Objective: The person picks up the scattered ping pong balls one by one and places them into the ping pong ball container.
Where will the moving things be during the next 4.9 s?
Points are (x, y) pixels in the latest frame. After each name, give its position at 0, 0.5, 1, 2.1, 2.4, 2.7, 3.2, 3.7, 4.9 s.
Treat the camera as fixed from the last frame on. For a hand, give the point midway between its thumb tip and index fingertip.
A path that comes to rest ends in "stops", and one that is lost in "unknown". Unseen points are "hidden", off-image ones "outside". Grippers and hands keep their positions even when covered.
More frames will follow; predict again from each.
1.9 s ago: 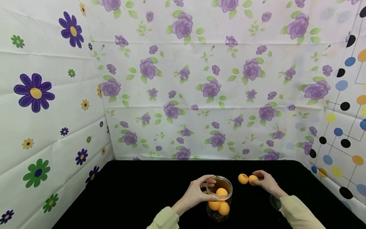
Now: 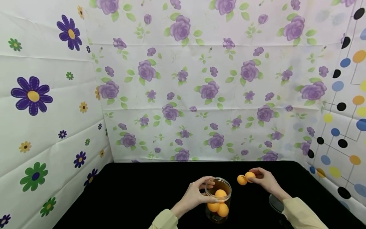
orange ping pong ball: (250, 177) (247, 175) (241, 174) (231, 172) (227, 172) (224, 174) (222, 176) (220, 195) (220, 195)
right hand: (245, 173) (241, 171) (236, 169) (227, 167) (224, 167) (221, 169) (219, 170) (219, 171) (222, 168)

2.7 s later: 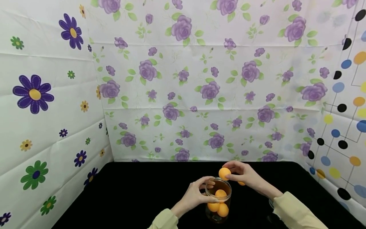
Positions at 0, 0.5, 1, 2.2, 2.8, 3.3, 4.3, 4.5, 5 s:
orange ping pong ball: (225, 174) (222, 176) (221, 195) stops
right hand: (222, 169) (219, 170) (219, 171) (223, 168) (229, 167) (235, 167) (240, 168) stops

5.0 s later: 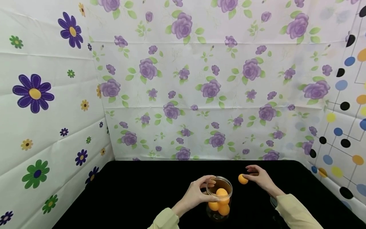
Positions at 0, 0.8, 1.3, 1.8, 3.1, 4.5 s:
orange ping pong ball: (243, 179) (243, 178) (243, 179) (243, 178) (240, 176) (232, 168)
right hand: (241, 169) (240, 173) (240, 174) (239, 174) (236, 172) (229, 164)

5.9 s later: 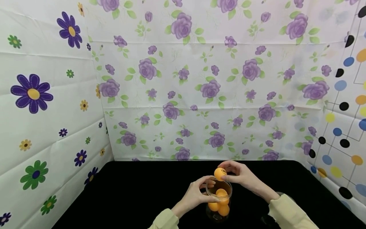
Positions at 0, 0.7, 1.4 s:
orange ping pong ball: (220, 174) (213, 190) (213, 190)

